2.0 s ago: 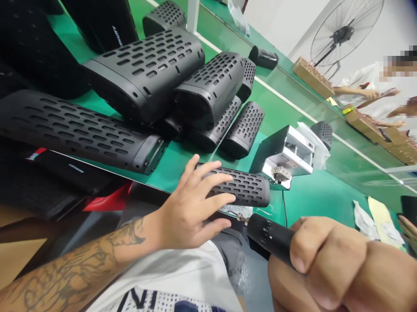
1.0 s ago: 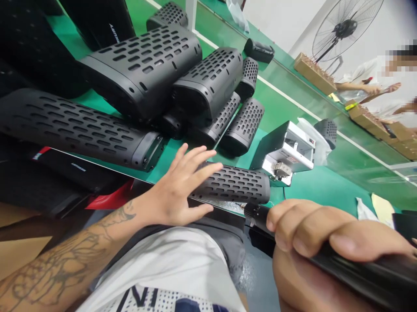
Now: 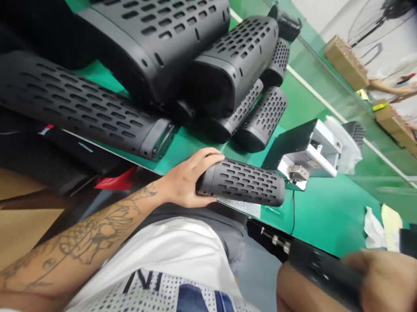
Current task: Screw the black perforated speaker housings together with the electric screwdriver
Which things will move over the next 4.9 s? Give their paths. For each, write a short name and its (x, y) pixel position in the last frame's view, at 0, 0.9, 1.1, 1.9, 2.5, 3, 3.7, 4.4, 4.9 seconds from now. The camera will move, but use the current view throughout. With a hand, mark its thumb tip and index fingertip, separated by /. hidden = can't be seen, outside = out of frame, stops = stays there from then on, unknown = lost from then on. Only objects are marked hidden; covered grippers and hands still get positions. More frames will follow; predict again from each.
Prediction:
black electric screwdriver: hidden hidden hidden outside (402, 294) (366, 266) outside outside hidden
black perforated speaker housing: (241, 182) (248, 186) (248, 186) (250, 188) (240, 186) (238, 185) (240, 186) (244, 186) (238, 186)
left hand: (211, 196)/(224, 159) (255, 234)/(263, 242) (252, 230)/(260, 240) (242, 220)/(256, 209) (212, 196)/(224, 157) (213, 198)/(224, 156) (212, 192)/(226, 161) (215, 200)/(227, 161) (219, 203)/(230, 162)

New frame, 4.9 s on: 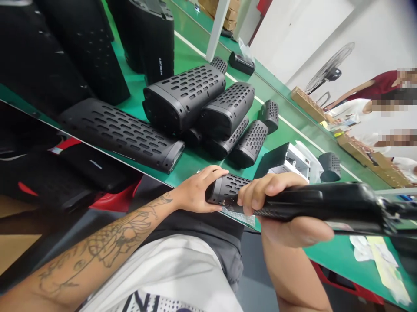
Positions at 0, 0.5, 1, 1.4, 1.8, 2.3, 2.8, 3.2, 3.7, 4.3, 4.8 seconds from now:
black electric screwdriver: (303, 205) (286, 208) (369, 218) (338, 184) (382, 217) (349, 220) (341, 226) (355, 218) (342, 188) (344, 227) (313, 220)
black perforated speaker housing: (236, 192) (233, 192) (232, 205) (237, 220) (226, 186) (226, 185) (228, 186) (227, 189) (234, 192) stops
left hand: (220, 210)/(228, 172) (221, 210)/(230, 172) (212, 229)/(209, 193) (223, 245)/(248, 244) (238, 209)/(251, 181) (238, 210)/(252, 181) (240, 209)/(252, 181) (242, 212)/(250, 181) (227, 206)/(241, 176) (213, 201)/(228, 176) (214, 203)/(229, 176)
right hand: (334, 236)/(272, 194) (266, 225)/(250, 207) outside/(355, 197) (346, 174)/(327, 177) outside/(382, 210) (386, 243)/(327, 215) (335, 236)/(313, 225) (397, 232)/(342, 212) (349, 179)/(330, 181) (387, 259)/(320, 222) (308, 247)/(287, 220)

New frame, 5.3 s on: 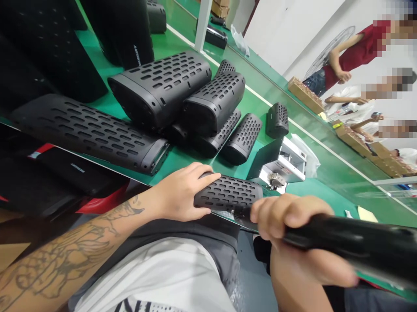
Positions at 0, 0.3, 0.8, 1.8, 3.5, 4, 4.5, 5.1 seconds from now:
black electric screwdriver: (319, 232) (352, 181) (349, 193) (294, 248) (348, 191) (306, 185) (302, 181) (300, 182)
black perforated speaker housing: (227, 194) (230, 194) (226, 194) (227, 193) (256, 142) (274, 109) (274, 117) (274, 117)
black perforated speaker housing: (277, 120) (277, 120) (277, 120) (277, 120) (277, 120) (277, 120) (341, 124) outside
left hand: (206, 204)/(220, 177) (211, 204)/(224, 179) (201, 210)/(207, 166) (206, 211)/(211, 168) (285, 118)/(258, 85) (282, 112)/(277, 106) (303, 138)/(295, 137) (346, 98)/(323, 107)
right hand: (361, 280)/(298, 222) (372, 173)/(343, 174) (359, 182)/(335, 181) unknown

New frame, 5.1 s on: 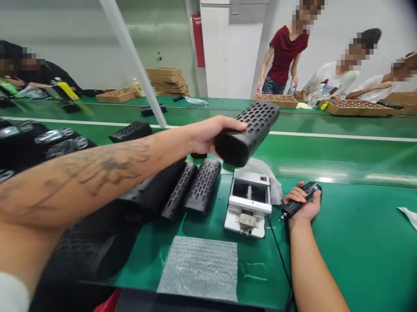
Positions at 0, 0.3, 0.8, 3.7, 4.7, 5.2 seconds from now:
black electric screwdriver: (300, 200) (308, 201) (311, 201) hidden hidden hidden
black perforated speaker housing: (248, 132) (186, 270) (200, 277) outside outside hidden
left hand: (243, 129)/(239, 139) outside/(172, 249) outside/(192, 252) outside outside unknown
right hand: (320, 190)/(308, 186) (307, 199)/(309, 195) (307, 197)/(312, 197) unknown

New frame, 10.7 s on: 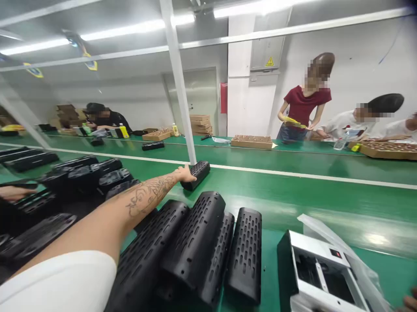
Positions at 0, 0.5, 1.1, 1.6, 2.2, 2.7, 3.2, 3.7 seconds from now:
black electric screwdriver: hidden hidden outside (412, 309) outside outside outside outside
black perforated speaker housing: (195, 174) (200, 171) outside outside outside outside outside outside
left hand: (194, 176)/(190, 171) (197, 176)/(196, 167) outside/(138, 300) outside outside outside outside outside

